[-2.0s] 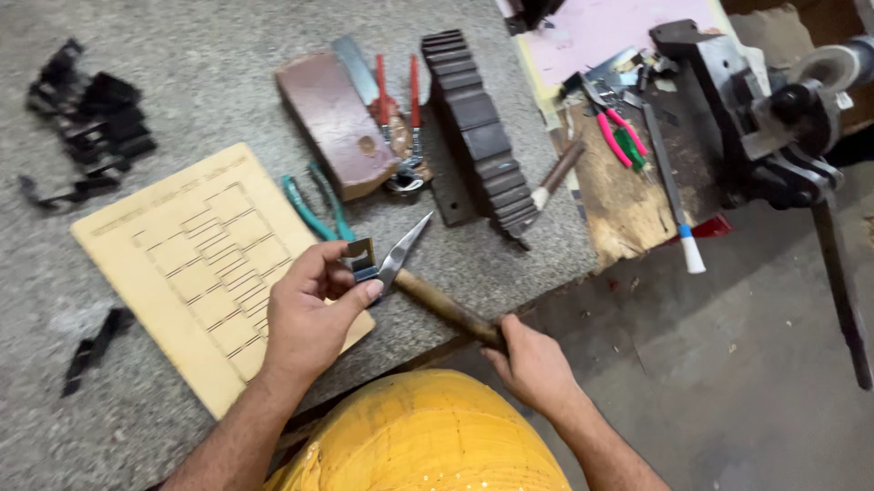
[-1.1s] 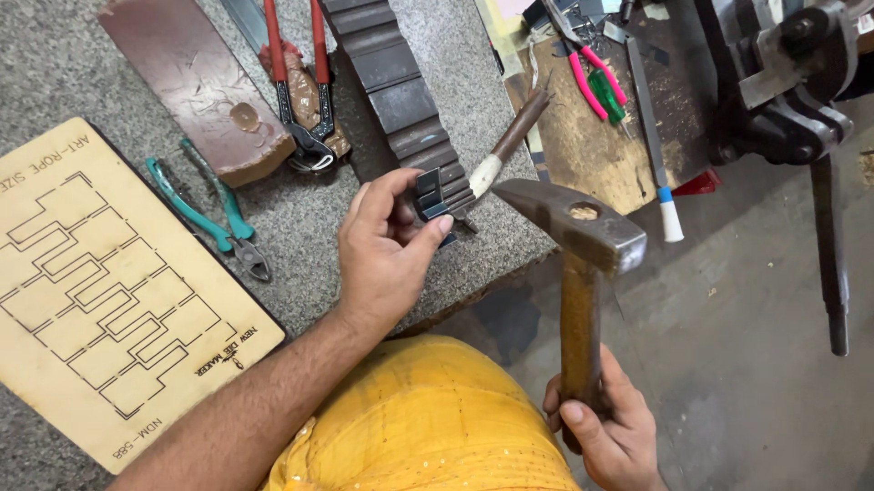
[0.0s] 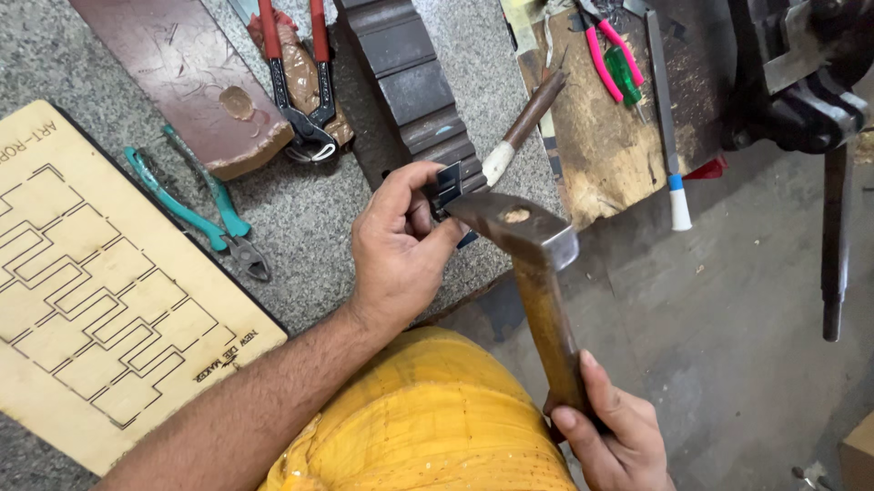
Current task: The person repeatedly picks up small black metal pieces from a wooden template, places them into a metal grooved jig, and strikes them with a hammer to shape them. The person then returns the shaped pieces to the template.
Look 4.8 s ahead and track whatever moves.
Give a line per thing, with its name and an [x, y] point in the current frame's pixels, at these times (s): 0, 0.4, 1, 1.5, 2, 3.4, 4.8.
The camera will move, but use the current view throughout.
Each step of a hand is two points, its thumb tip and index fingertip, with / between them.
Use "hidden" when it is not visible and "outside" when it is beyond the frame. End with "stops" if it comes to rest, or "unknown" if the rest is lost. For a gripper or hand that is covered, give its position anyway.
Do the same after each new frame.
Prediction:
hammer with wooden handle: [541, 303] [536, 309] [570, 313] [540, 329] [379, 282] stops
bent black metal strip: [447, 194] [446, 200] [450, 199] [385, 216] [62, 370] [86, 405] [119, 407]
left hand: [461, 220]/[444, 172] [465, 218]/[446, 175] [461, 221]/[442, 171] [395, 241]/[363, 189] [50, 357]/outside [60, 427]/[67, 424] [126, 450]/[132, 403]
right hand: [563, 413]/[587, 355] [558, 415]/[584, 360] [569, 419]/[600, 360] [560, 429]/[594, 378] [450, 345]/[435, 302] [137, 406]/[94, 394] [148, 410]/[118, 400]

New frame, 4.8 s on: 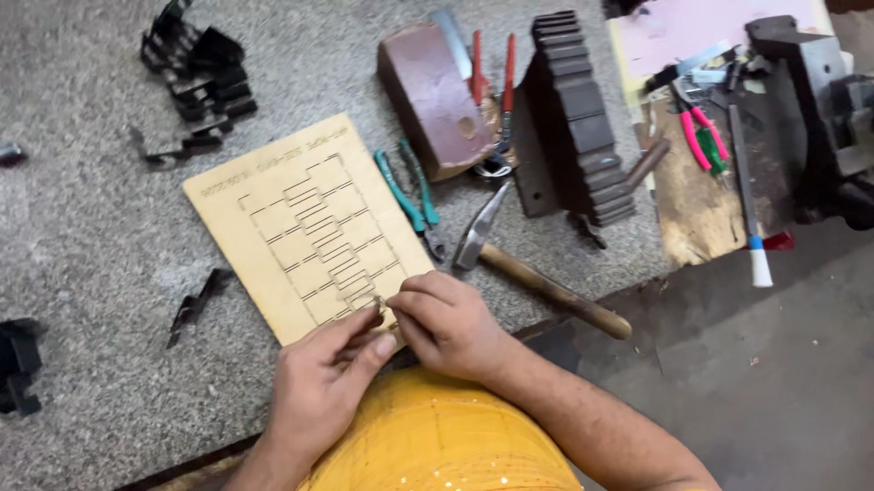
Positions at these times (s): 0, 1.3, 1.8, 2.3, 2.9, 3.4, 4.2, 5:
hammer with wooden handle: [522, 273] [599, 310] [617, 182] [614, 181] [617, 204] [533, 310] [496, 275] [514, 285]
bent black metal strip: [381, 311] [582, 153] [564, 153] [565, 150] [576, 151] [443, 238] [343, 315] [361, 318]
left hand: [383, 342]/[378, 315] [565, 159]/[557, 166] [563, 158]/[557, 163] [562, 158]/[556, 164] [566, 153]/[558, 160] [425, 250]/[425, 230] [299, 325]/[316, 285] [335, 328]/[334, 323]
right hand: [398, 317]/[393, 300] [644, 338]/[663, 306] [645, 247]/[651, 183] [642, 243]/[648, 177] [650, 270]/[655, 205] [582, 357]/[558, 304] [508, 326]/[518, 295] [417, 331]/[415, 313]

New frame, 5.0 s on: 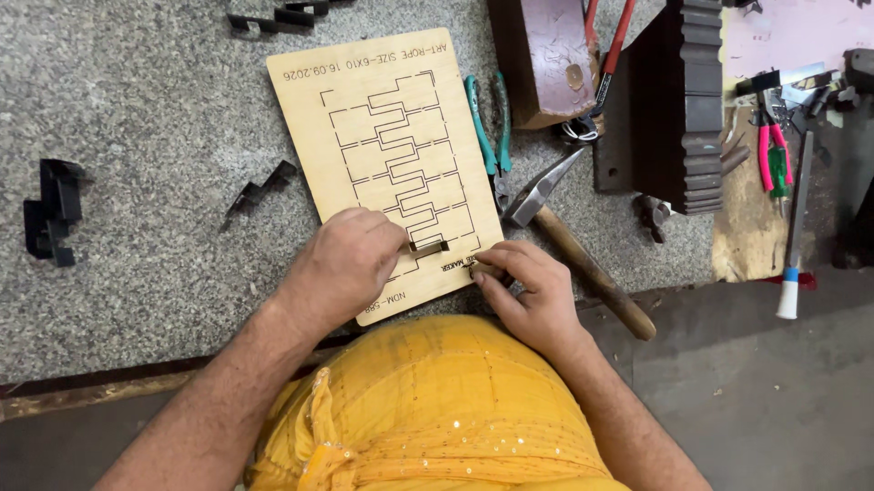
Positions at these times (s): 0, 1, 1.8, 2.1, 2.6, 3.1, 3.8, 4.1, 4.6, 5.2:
bent black metal strip: [425, 247] [408, 241] [411, 241] [411, 248] [424, 241] [311, 217] [61, 222] hidden hidden hidden
bent black metal strip: hidden hidden hidden hidden hidden [261, 198] [261, 198] [261, 198] [244, 211] [321, 222]
left hand: [395, 250]/[396, 244] [365, 257]/[390, 230] [380, 253]/[388, 245] [380, 254]/[382, 253] [401, 258]/[401, 248] [282, 243]/[281, 235] [95, 244]/[69, 243] [250, 243]/[206, 210] [249, 234]/[230, 233] [299, 241]/[292, 232]
right hand: [478, 275]/[482, 256] [443, 254]/[429, 236] [444, 252]/[429, 239] [445, 256]/[426, 242] [443, 265]/[438, 230] [478, 248]/[478, 223] stops

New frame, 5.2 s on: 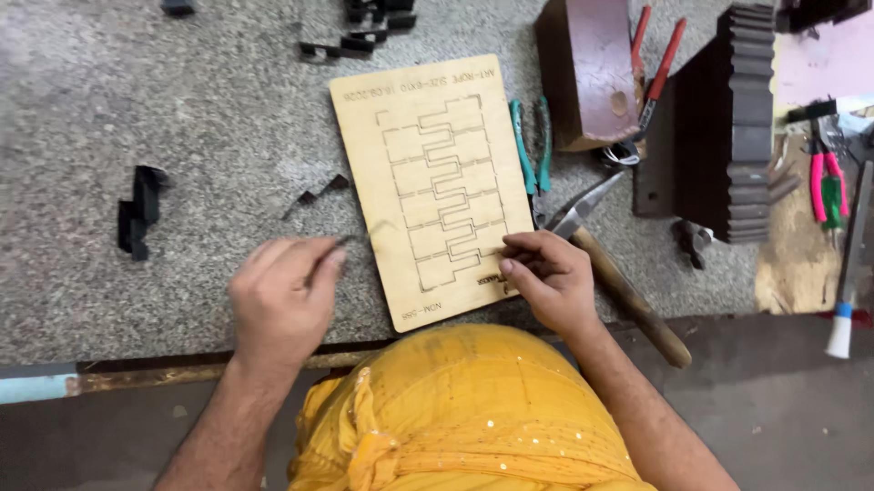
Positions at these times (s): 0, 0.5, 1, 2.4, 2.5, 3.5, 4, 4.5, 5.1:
hammer with wooden handle: [610, 276] [610, 276] [610, 276] [587, 259] [589, 265] [778, 350] [783, 345] [747, 327] [760, 332]
bent black metal strip: [363, 236] [469, 258] [474, 256] [604, 199] [638, 189] [780, 190] stops
left hand: [340, 252]/[334, 243] [448, 272]/[450, 255] [443, 264]/[456, 253] [596, 225]/[588, 195] [626, 199]/[619, 165] [769, 203]/[755, 183] stops
right hand: [505, 265]/[507, 244] [505, 262]/[507, 240] [505, 264]/[504, 240] [634, 327]/[655, 306] [644, 343]/[658, 322] [753, 420]/[826, 383] [755, 415]/[830, 383] [740, 413]/[797, 372] [746, 413]/[817, 378]

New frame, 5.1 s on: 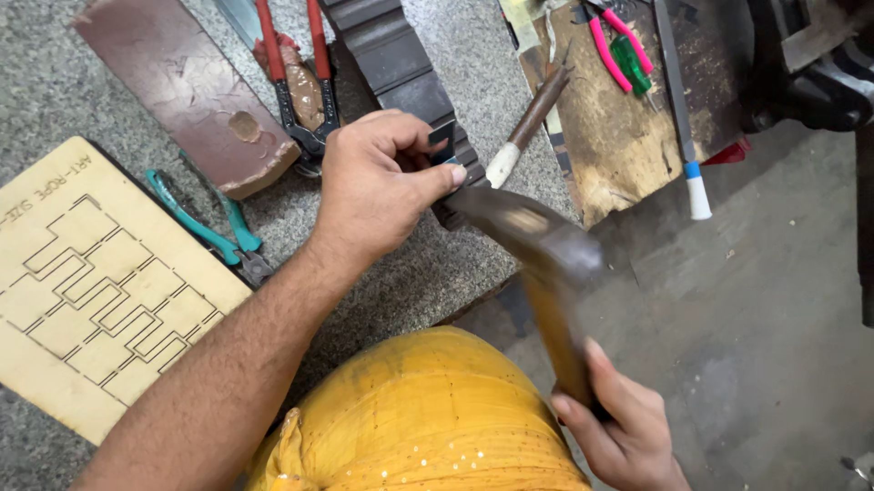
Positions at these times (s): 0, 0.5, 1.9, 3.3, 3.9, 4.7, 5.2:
hammer with wooden handle: [550, 303] [555, 279] [390, 303] stops
bent black metal strip: [444, 158] [444, 166] [142, 404] [151, 396] [154, 395] [127, 405] [113, 438]
left hand: [456, 176]/[434, 164] [456, 176]/[430, 164] [98, 416]/[108, 406] [119, 423]/[122, 422] [118, 418]/[125, 417] [92, 437]/[90, 424] [88, 462]/[77, 453]
right hand: [563, 405]/[603, 349] [567, 398]/[602, 335] [302, 415]/[290, 394] [204, 392]/[196, 370] [211, 387]/[203, 366] [181, 400]/[147, 391] [168, 415]/[137, 412]

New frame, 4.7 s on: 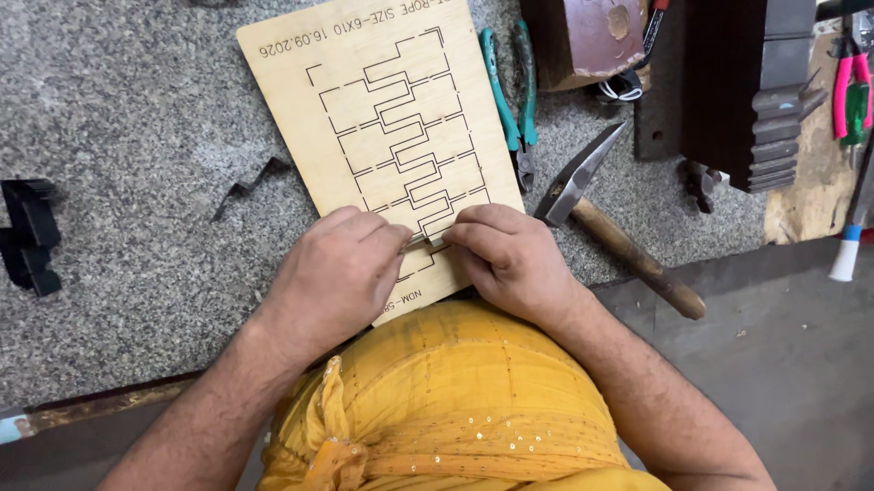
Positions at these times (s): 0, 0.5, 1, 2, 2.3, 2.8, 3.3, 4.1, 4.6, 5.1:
hammer with wooden handle: [615, 240] [615, 240] [615, 240] [823, 303] [777, 295] [783, 303] [754, 295] [759, 291] [792, 310] [770, 312]
bent black metal strip: [429, 239] [427, 262] [538, 295] [730, 178] [746, 179] [732, 173] [736, 170] [737, 169] [737, 170] [741, 176]
left hand: [401, 254]/[403, 242] [405, 275]/[404, 263] [521, 314]/[530, 279] [719, 211]/[727, 172] [744, 204]/[747, 165] [737, 197]/[728, 169] [735, 200]/[729, 175] [738, 199]/[732, 173] [737, 200]/[732, 175] [730, 210]/[733, 172]
right hand: [460, 253]/[448, 233] [464, 261]/[455, 247] [578, 297]/[592, 281] [781, 377]/[775, 345] [741, 374]/[755, 339] [747, 387]/[826, 350] [740, 387]/[800, 346] [737, 380]/[802, 339] [757, 386]/[838, 351] [746, 392]/[821, 364]

